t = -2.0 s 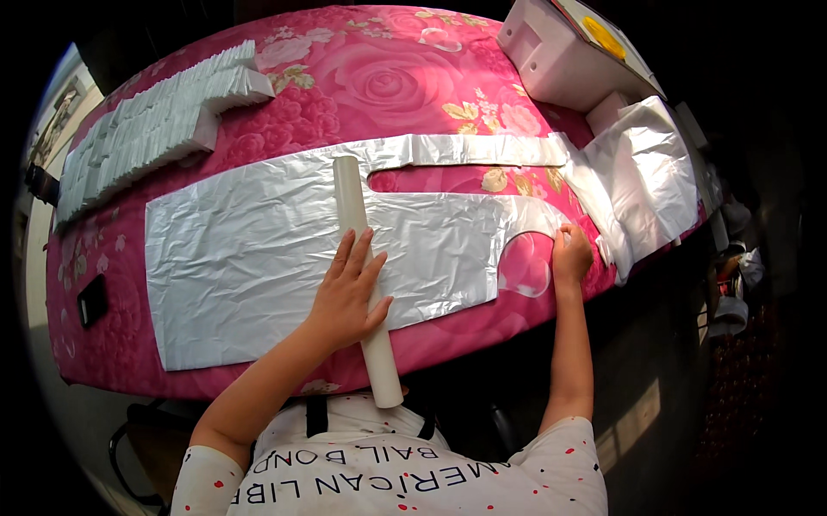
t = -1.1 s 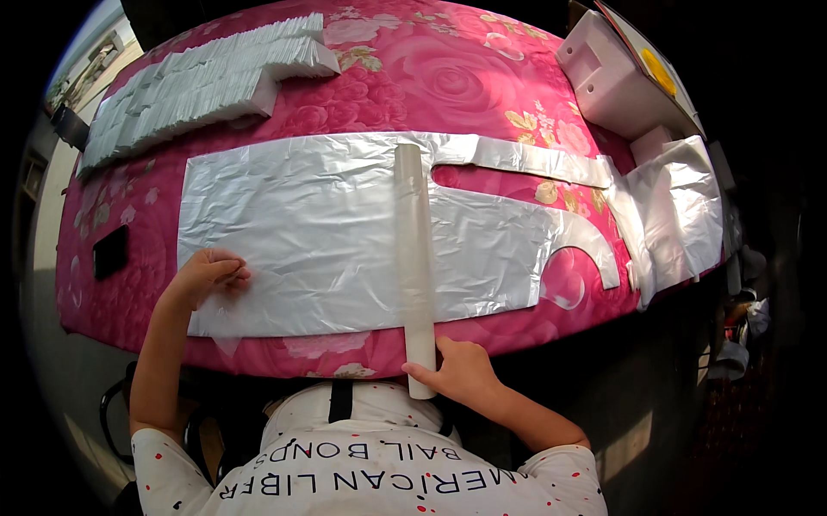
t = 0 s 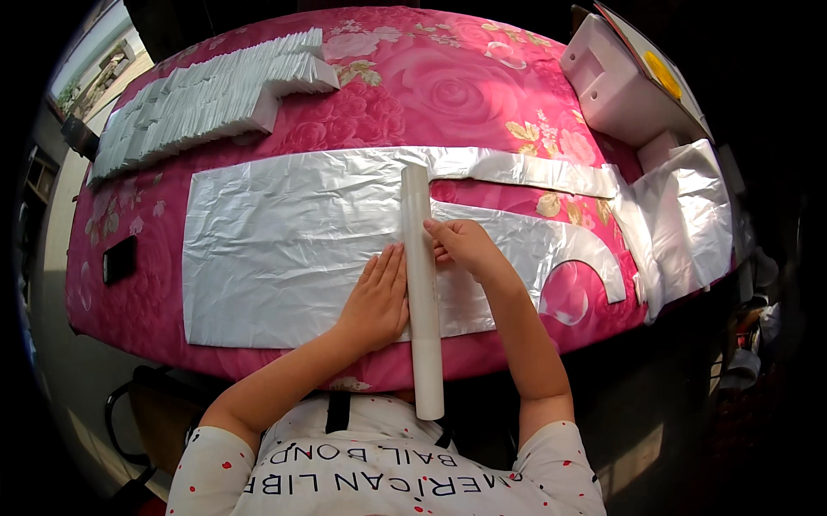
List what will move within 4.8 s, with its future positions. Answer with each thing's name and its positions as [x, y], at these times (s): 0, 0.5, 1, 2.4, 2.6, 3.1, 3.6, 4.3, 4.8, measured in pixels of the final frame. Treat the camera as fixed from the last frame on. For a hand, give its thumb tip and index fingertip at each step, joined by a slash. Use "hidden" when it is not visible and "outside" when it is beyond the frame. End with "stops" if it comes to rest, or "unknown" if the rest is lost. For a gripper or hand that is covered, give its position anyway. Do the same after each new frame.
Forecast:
white plastic tube: [424, 292] [426, 290] [426, 290] [320, 292] [258, 286] [212, 278] [240, 277] [291, 352] [289, 355]
thin white plastic apron: [349, 245] [349, 243] [309, 246] [299, 243] [261, 246] [221, 249] [251, 228] [309, 313] [302, 318]
right hand: [425, 222]/[427, 244] [566, 151]/[558, 142] [280, 194]/[278, 181] [279, 387]/[256, 346] [254, 345]/[232, 317] [189, 274]/[183, 236] [218, 227]/[231, 220] [354, 213]/[364, 203] [324, 247]/[330, 249]

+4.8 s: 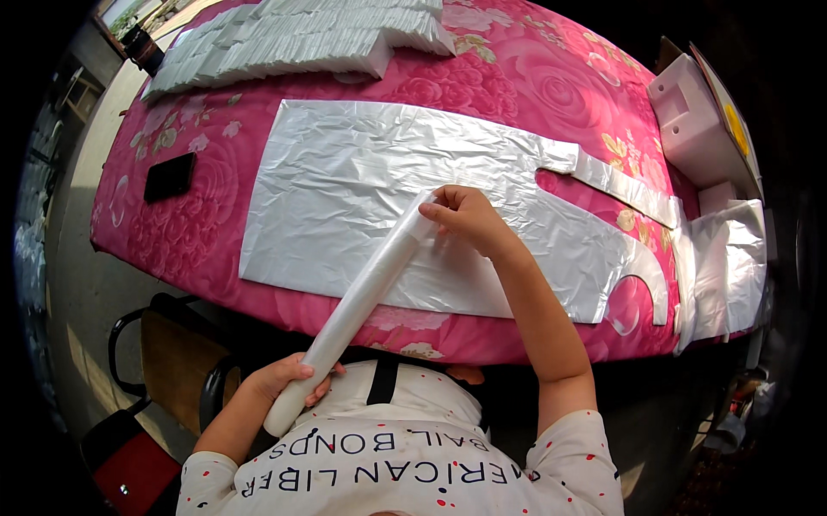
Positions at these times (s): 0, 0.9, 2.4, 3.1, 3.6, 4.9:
white plastic tube: [354, 310] [410, 325] [533, 232] [461, 157] stops
thin white plastic apron: [375, 273] [483, 230] [442, 250] [441, 248] [444, 267] [446, 235]
left hand: [309, 372]/[342, 373] [328, 350]/[343, 318] [427, 357]/[451, 308] [424, 353]/[453, 328] [409, 353]/[432, 337] [449, 297]/[443, 240]
right hand: [425, 205]/[426, 209] [553, 165]/[551, 169] [545, 260]/[549, 223] [474, 173]/[460, 143] [465, 304]/[437, 276] [458, 253]/[463, 247]

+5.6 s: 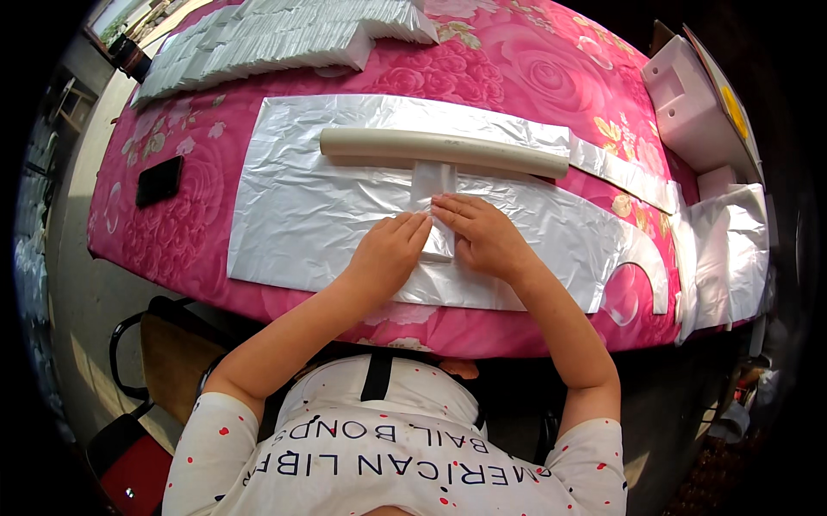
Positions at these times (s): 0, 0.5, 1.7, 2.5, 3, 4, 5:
white plastic tube: [446, 148] [446, 148] [446, 148] [446, 148] [446, 148] [446, 148] [475, 249]
thin white plastic apron: [434, 213] [430, 257] [434, 225] [430, 226] [369, 249] [482, 83] [479, 80]
left hand: [413, 252]/[428, 220] [400, 288]/[423, 262] [443, 269]/[432, 204] [442, 264]/[408, 195] [326, 346]/[336, 343] [344, 336]/[351, 320] [473, 295]/[483, 231]
right hand: [460, 234]/[437, 210] [453, 274]/[436, 263] [444, 225]/[455, 245] [470, 253]/[481, 247] [330, 268]/[340, 224] [488, 86]/[493, 88] [494, 300]/[505, 262]

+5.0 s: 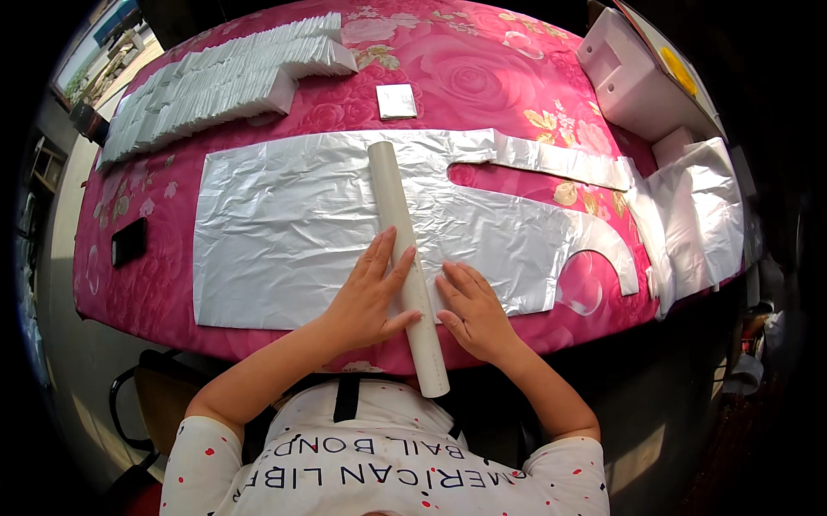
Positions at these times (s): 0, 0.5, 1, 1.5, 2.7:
white plastic tube: [408, 268] [437, 264] [439, 261] [439, 264] [430, 252]
thin white plastic apron: [364, 230] [364, 230] [380, 226] [382, 229] [375, 240]
left hand: [416, 313]/[413, 250] [460, 301]/[461, 254] [460, 294]/[461, 251] [468, 289]/[465, 249] [369, 319]/[356, 319]
right hand: [440, 314]/[445, 275] [603, 246]/[610, 230] [614, 253]/[617, 254] [487, 282]/[494, 274] [353, 347]/[381, 327]

